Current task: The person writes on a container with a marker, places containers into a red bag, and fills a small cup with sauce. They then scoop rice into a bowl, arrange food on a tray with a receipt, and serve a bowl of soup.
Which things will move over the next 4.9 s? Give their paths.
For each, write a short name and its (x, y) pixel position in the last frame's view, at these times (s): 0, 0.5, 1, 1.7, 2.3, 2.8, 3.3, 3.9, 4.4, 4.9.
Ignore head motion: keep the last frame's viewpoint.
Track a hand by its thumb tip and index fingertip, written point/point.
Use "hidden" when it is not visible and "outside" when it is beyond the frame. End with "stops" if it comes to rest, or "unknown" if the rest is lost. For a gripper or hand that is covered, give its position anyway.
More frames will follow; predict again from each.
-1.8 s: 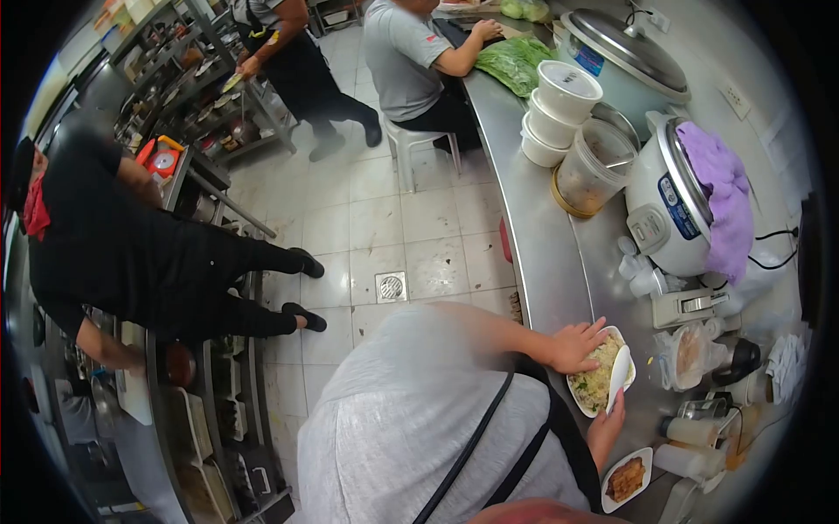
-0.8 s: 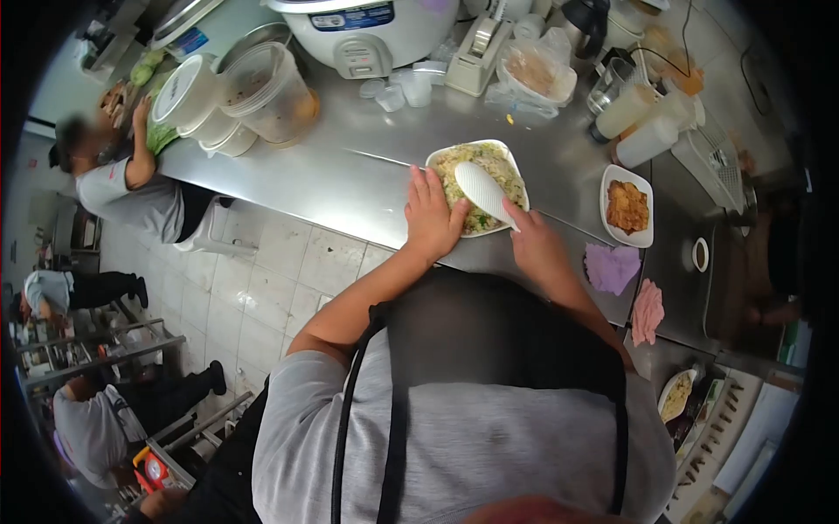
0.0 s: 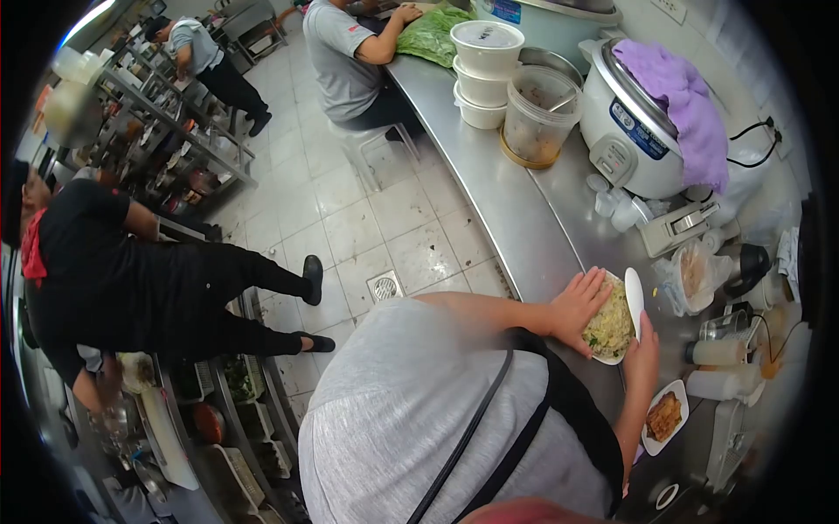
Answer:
white plastic rice paddle: (634, 299) (622, 304) (639, 313) (628, 326) (622, 332) (619, 329) (616, 322) (620, 325) (621, 325) (627, 261)
left hand: (587, 354)/(609, 283) (589, 353)/(604, 280) (607, 311)/(612, 261) (585, 293)/(574, 299) (577, 298)/(582, 285) (574, 303)/(586, 286) (569, 306)/(584, 284) (571, 305)/(585, 282) (574, 296)/(583, 277) (530, 262)/(533, 267)
right hand: (637, 342)/(645, 314) (630, 346)/(634, 317) (633, 356)/(647, 327) (622, 368)/(638, 340) (611, 374)/(630, 348) (606, 371)/(625, 345) (606, 364)/(622, 338) (609, 372)/(621, 346) (612, 369)/(627, 342) (599, 293)/(612, 267)

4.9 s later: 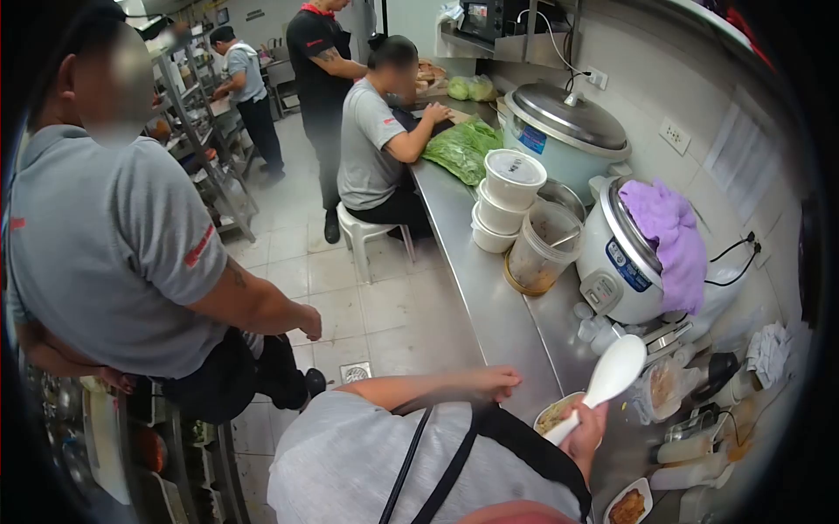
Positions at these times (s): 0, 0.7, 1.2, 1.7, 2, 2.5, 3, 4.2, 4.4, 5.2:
white square bowl of fried rice: (561, 419) (561, 419) (561, 419) (561, 419) (561, 419) (561, 419) (561, 419) (571, 434) stops
white plastic rice paddle: (604, 381) (505, 291) (489, 288) (544, 344) (566, 396) (584, 452) (587, 433) (607, 432) (603, 430) (575, 424)
left hand: (517, 379)/(518, 383) (472, 347)/(478, 355) (469, 348)/(476, 358) (520, 329)/(521, 336) (543, 353)/(541, 359) (541, 442)/(530, 447) (501, 461)/(489, 460) (556, 415)/(565, 410) (551, 409)/(552, 407) (547, 418)/(555, 408)
right hand: (578, 407)/(590, 386) (498, 342)/(496, 323) (481, 347)/(481, 334) (522, 393)/(526, 375) (542, 444)/(545, 427) (561, 500)/(563, 485) (568, 480)/(569, 465) (569, 473)/(588, 460) (571, 470)/(590, 455) (596, 464)/(594, 441)

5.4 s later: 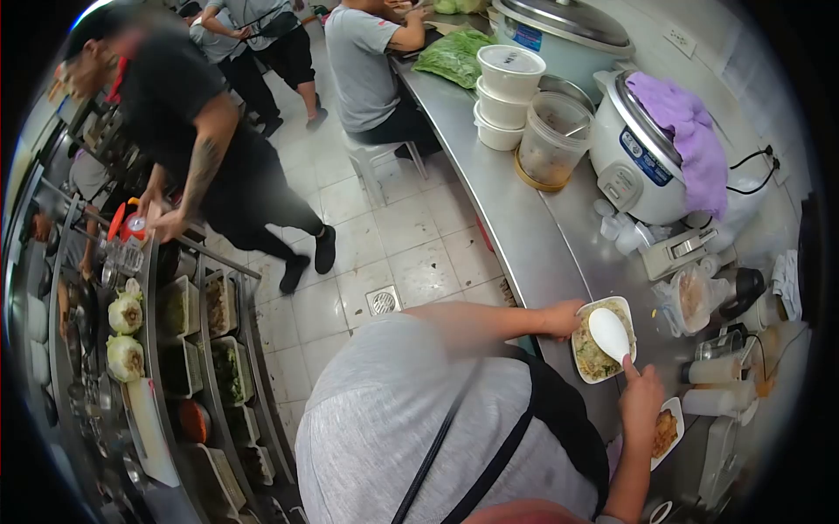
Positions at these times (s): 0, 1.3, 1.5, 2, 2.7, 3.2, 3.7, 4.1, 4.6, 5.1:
white square bowl of fried rice: (603, 341) (575, 295) (574, 295) (577, 295) (546, 247) (544, 223) (546, 229) stops
small purple wiping cloth: (613, 453) (613, 453) (613, 453) (617, 445) (654, 312) (610, 290) (591, 445) (630, 425) (514, 283) (614, 294)
left hand: (578, 322)/(586, 314) (552, 264)/(564, 260) (553, 265)/(563, 262) (559, 278)/(564, 277) (522, 232)/(529, 226) (520, 208)/(527, 205) (524, 215)/(529, 212) (521, 213)/(530, 204) (515, 212)/(522, 198) (519, 219)/(524, 207)
right hand: (636, 384)/(631, 360) (691, 193)/(700, 181) (690, 385)/(694, 387) (616, 446)/(620, 453) (643, 314)/(651, 309) (613, 302)/(614, 288) (564, 452)/(574, 456) (621, 404)/(633, 408) (539, 294)/(532, 294) (593, 320)/(596, 310)

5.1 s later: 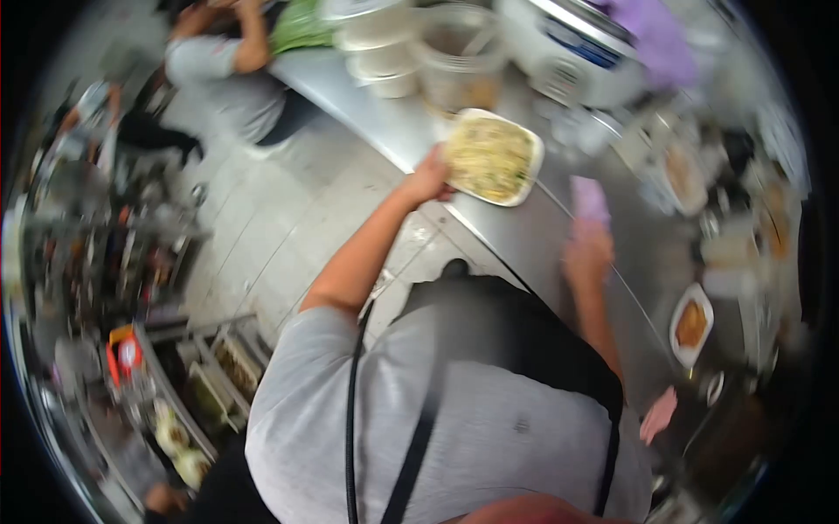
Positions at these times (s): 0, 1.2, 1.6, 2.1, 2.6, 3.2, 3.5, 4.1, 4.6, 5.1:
white square bowl of fried rice: (492, 157) (587, 223) (582, 265) (574, 255) (573, 246) (542, 200) (559, 205) (577, 215) (630, 239) (632, 238)
small purple wiping cloth: (590, 204) (597, 297) (609, 193) (631, 244) (637, 268) (628, 229) (574, 385) (585, 311) (649, 369) (688, 413)
left hand: (449, 168)/(451, 149) (541, 204)/(559, 173) (552, 221)/(572, 207) (544, 219)/(566, 209) (535, 214)/(559, 197) (501, 190)/(510, 172) (515, 186)/(511, 195) (546, 192)/(544, 200) (606, 215)/(601, 221) (676, 335)/(667, 327)
right hand: (575, 241)/(576, 228) (644, 270)/(618, 244) (651, 207)/(618, 195) (617, 206)/(609, 203) (631, 238)/(626, 242) (628, 235)/(628, 232) (584, 360)/(578, 355) (610, 280)/(606, 271) (626, 377)/(637, 368) (700, 402)/(702, 399)

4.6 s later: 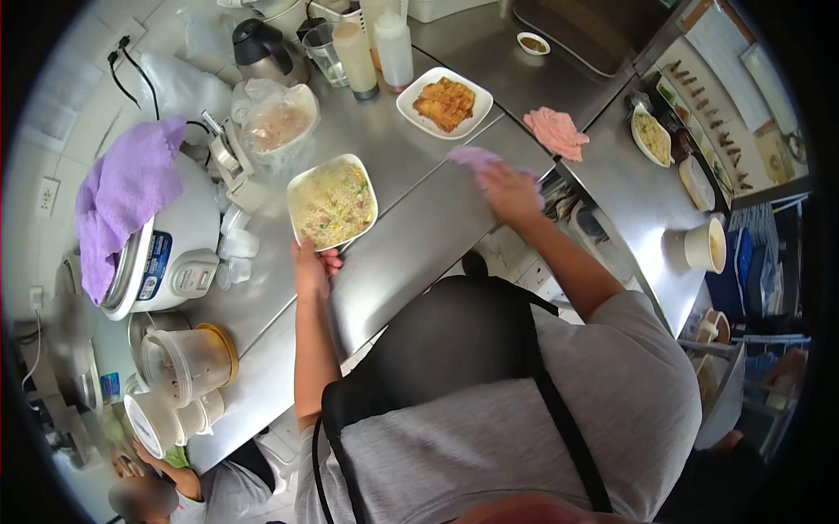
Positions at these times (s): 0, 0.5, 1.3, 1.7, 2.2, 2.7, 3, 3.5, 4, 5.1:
white square dish of fried cutlet: (444, 103) (444, 103) (465, 150) (468, 156) (467, 155) (476, 162) (478, 164) (475, 173) (471, 172) (475, 112)
small purple wiping cloth: (482, 164) (544, 97) (444, 97) (410, 158) (448, 97) (465, 132) (465, 112) (472, 99) (548, 148) (521, 153)
left hand: (305, 237)/(314, 238) (442, 132)/(436, 140) (435, 163)/(431, 169) (428, 160)/(424, 172) (440, 177)/(439, 179) (448, 189)/(448, 202) (451, 171)/(454, 194) (442, 161)/(433, 169) (438, 188)/(433, 185) (467, 151)/(442, 129)
right hand: (492, 190)/(483, 175) (534, 75)/(532, 70) (420, 98)/(412, 100) (421, 155)/(417, 158) (453, 125)/(444, 119) (456, 132)/(453, 130) (465, 133)/(459, 127) (465, 134)/(465, 130) (524, 141)/(528, 146) (488, 107)/(466, 119)

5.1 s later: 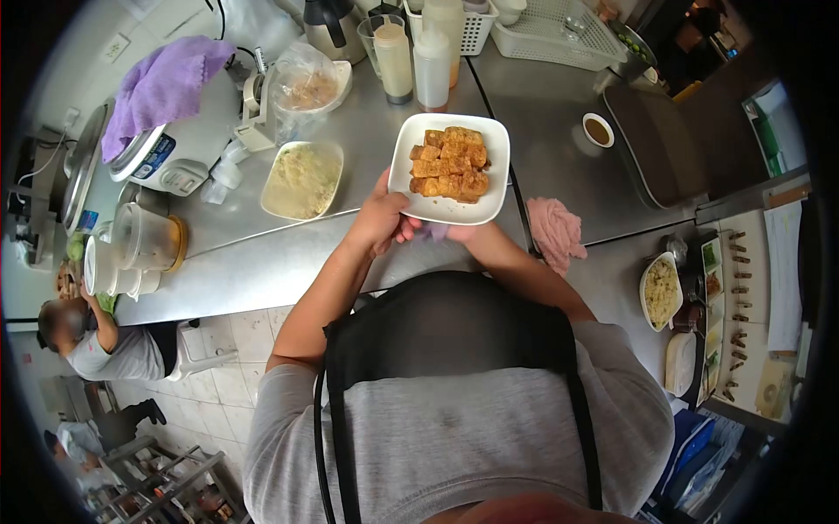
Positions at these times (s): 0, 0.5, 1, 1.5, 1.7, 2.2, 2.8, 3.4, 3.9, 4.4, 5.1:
white square bowl of fried rice: (303, 181) (303, 181) (303, 181) (303, 181) (303, 181) (303, 181) (303, 181) (313, 185) (435, 190) (687, 186) (685, 174)
white square dish of fried cutlet: (448, 168) (406, 154) (416, 154) (415, 157) (414, 153) (405, 153) (346, 138) (252, 171) (348, 89) (633, 82) (651, 118)
small purple wiping cloth: (435, 232) (473, 213) (492, 201) (447, 212) (445, 215) (441, 224) (453, 214) (453, 214) (453, 214) (453, 214) hidden
left hand: (403, 201)/(404, 169) (381, 194)/(368, 164) (399, 198)/(378, 166) (401, 198)/(381, 171) (402, 196)/(379, 170) (395, 193)/(374, 171) (327, 186)/(317, 167) (235, 216)/(229, 193) (304, 128)/(309, 110) (610, 88)/(613, 92) (646, 122)/(637, 126)
right hand: (457, 169)/(423, 171) (465, 196)/(466, 189) (437, 203)/(440, 192) (435, 196)/(428, 182) (426, 202)/(418, 182) (445, 210)/(434, 201) (419, 185)/(425, 157) (318, 207)/(330, 197) (459, 221)/(448, 215) (685, 207)/(680, 202) (675, 183)/(670, 183)

